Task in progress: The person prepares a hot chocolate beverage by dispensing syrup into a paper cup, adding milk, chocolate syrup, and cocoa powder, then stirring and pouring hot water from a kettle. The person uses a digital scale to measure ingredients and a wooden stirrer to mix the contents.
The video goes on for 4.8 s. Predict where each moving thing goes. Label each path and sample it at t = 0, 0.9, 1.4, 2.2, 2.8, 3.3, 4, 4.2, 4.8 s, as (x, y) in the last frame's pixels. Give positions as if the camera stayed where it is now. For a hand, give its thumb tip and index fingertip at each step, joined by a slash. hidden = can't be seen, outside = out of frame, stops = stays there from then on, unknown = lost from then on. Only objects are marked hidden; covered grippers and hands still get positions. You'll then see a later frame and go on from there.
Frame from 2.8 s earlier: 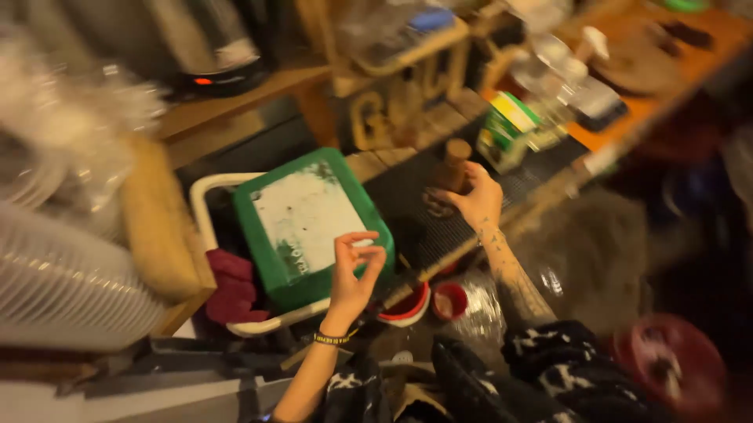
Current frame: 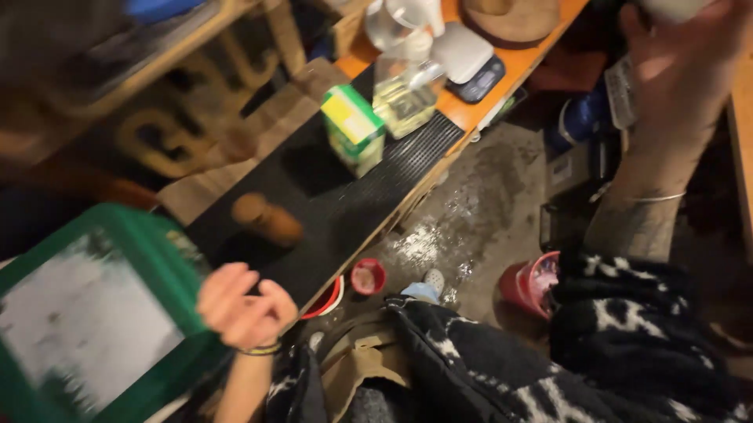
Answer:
white paper cup: hidden (487, 26) (438, 97) (429, 75) (429, 74) (428, 76) (433, 64) stops
left hand: (258, 283)/(261, 303) (420, 112)/(418, 108) (474, 94)/(415, 99) (459, 70)/(403, 80) (460, 70)/(402, 78) (459, 71)/(400, 81) (462, 63)/(408, 72) stops

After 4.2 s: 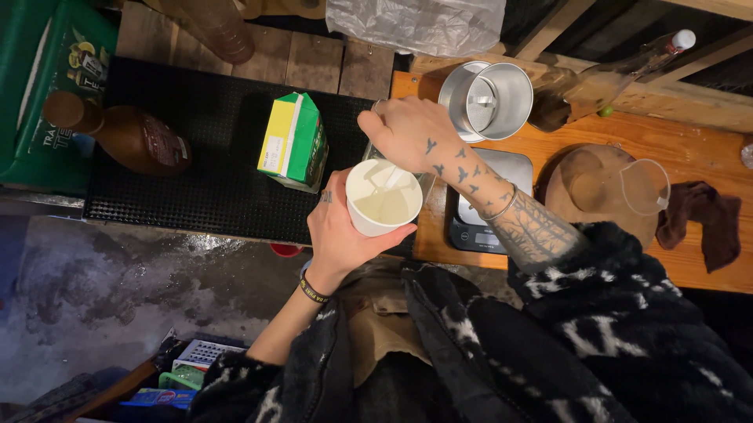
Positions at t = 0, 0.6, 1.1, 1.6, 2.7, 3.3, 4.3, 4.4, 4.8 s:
right hand: (362, 110)/(388, 145) (362, 116)/(379, 145) (364, 98)/(379, 137) (375, 85)/(381, 125) (377, 78)/(387, 125) (367, 100)/(393, 144) (365, 106)/(402, 146) (364, 107)/(401, 146) (363, 112)/(400, 150)

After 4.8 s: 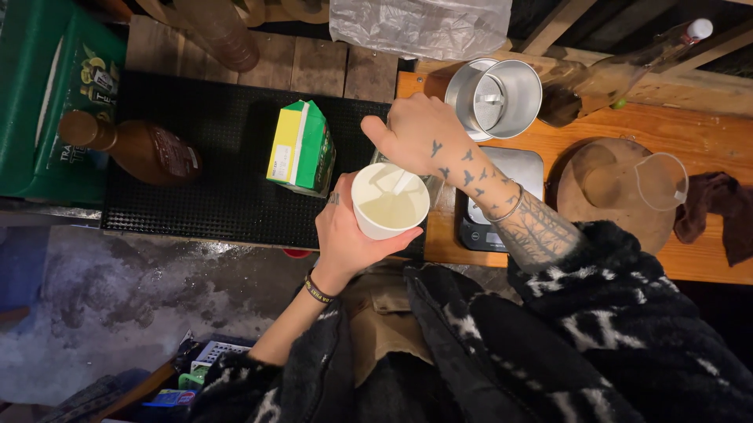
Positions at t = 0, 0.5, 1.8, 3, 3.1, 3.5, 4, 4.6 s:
white paper cup: (389, 201) (389, 200) (533, 183) stops
clear pump bottle of syrup: (420, 177) (420, 177) (420, 177) (272, 273) (230, 248) (223, 142) (233, 99) (233, 99)
green and yellow milk carton: (301, 147) (301, 147) (301, 147) (301, 147) (301, 147) (301, 147) (301, 147) (330, 154)
left hand: (411, 234)/(365, 180) (412, 233)/(366, 182) (550, 222)/(528, 156) (295, 316)/(201, 253) (265, 279)/(158, 258) (264, 155)/(169, 167) (256, 132)/(174, 128) (317, 217)/(297, 173)
right hand: (368, 119)/(407, 155) (367, 121)/(405, 152) (592, 264)/(577, 274) (311, 337)/(290, 205) (305, 301)/(313, 180) (413, 253)/(419, 228) (510, 264)/(528, 241) (361, 244)/(396, 187)

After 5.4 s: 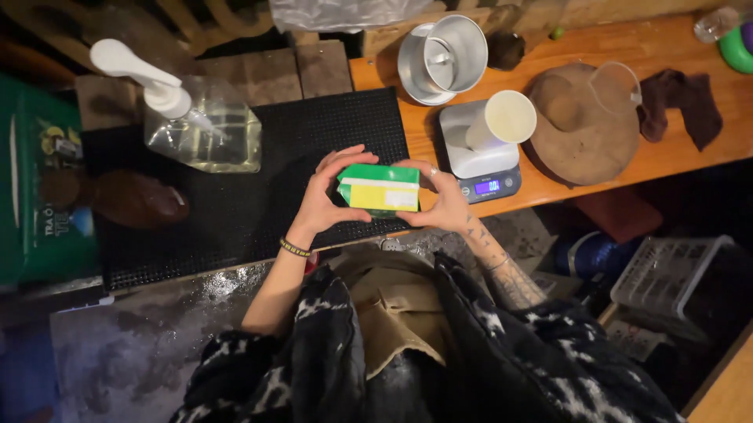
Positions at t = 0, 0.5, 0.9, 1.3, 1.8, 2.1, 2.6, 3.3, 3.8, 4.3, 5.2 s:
green and yellow milk carton: (379, 189) (379, 186) (557, 190) (703, 173) (718, 183) (709, 176) (703, 161) (618, 125) (600, 106) (604, 112) (611, 125)
left hand: (374, 229)/(366, 156) (374, 213)/(369, 164) (345, 246)/(328, 155) (465, 226)/(471, 193) (477, 222)/(479, 186) (474, 222)/(475, 189) (470, 219)/(475, 189) (430, 227)/(418, 201) (425, 233)/(416, 201) stops
right hand: (397, 217)/(398, 166) (374, 222)/(393, 164) (528, 212)/(584, 166) (697, 188)/outside (717, 202)/outside (706, 193)/outside (690, 176)/outside (600, 132)/(662, 97) (573, 120)/(622, 72) unknown

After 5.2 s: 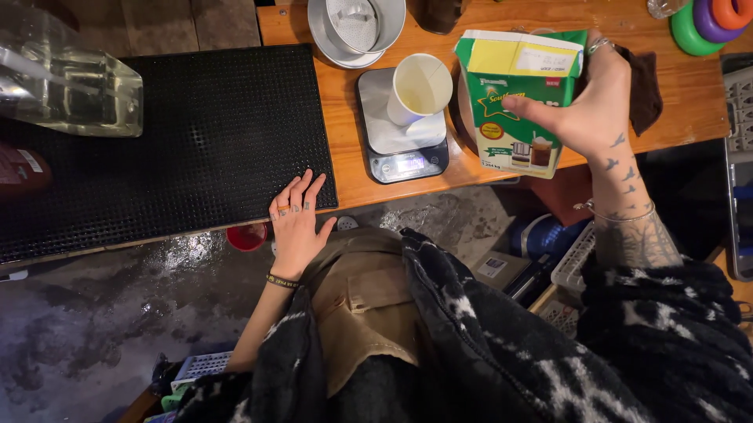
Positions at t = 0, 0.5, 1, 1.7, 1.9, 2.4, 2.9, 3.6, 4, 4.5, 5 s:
green and yellow milk carton: (519, 101) (544, 88) (507, 99) (506, 96) (507, 96) (521, 98) (541, 84) (529, 93) (523, 101) (518, 107) (499, 114)
right hand: (508, 95)/(550, 53) (529, 87)/(580, 41) (491, 101)/(552, 67) (486, 102)/(546, 64) (489, 103)/(546, 67) (507, 103)/(557, 57) (516, 105)/(594, 59) (507, 103)/(575, 64) (518, 96)/(567, 60) (518, 95)/(556, 67) (493, 108)/(541, 72)

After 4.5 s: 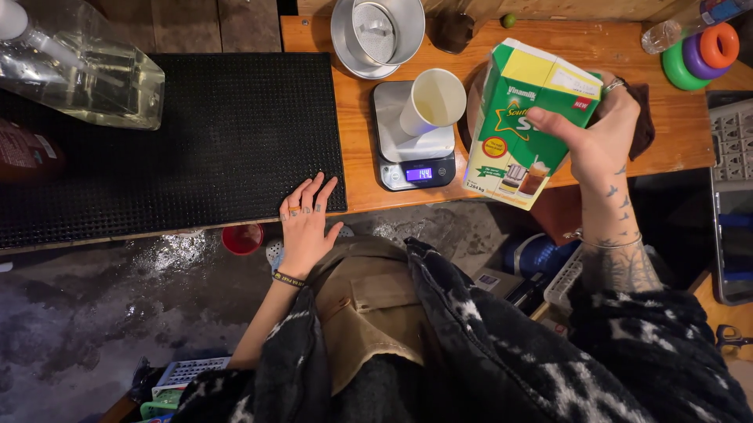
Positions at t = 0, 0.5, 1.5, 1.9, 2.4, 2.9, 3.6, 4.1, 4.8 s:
brown chocolate syrup bottle: (29, 150) (29, 150) (29, 150) (29, 150) (29, 150) (29, 150) (29, 150) (154, 191) (309, 263)
green and yellow milk carton: (529, 122) (511, 128) (514, 123) (512, 140) (240, 86) (246, 87) (233, 74) stops
left hand: (340, 224)/(334, 180) (339, 223)/(335, 181) (338, 223)/(333, 180) (332, 210)/(317, 174) (173, 72)/(176, 74) (203, 45)/(197, 71) outside (50, 292)/(82, 159) (266, 290)/(333, 252)
right hand: (530, 112)/(565, 88) (505, 123)/(551, 92) (515, 119)/(556, 91) (534, 145)/(573, 92) (230, 103)/(273, 68) (230, 107)/(275, 69) (221, 128)/(260, 69) (42, 205)/outside (369, 272)/(360, 216)

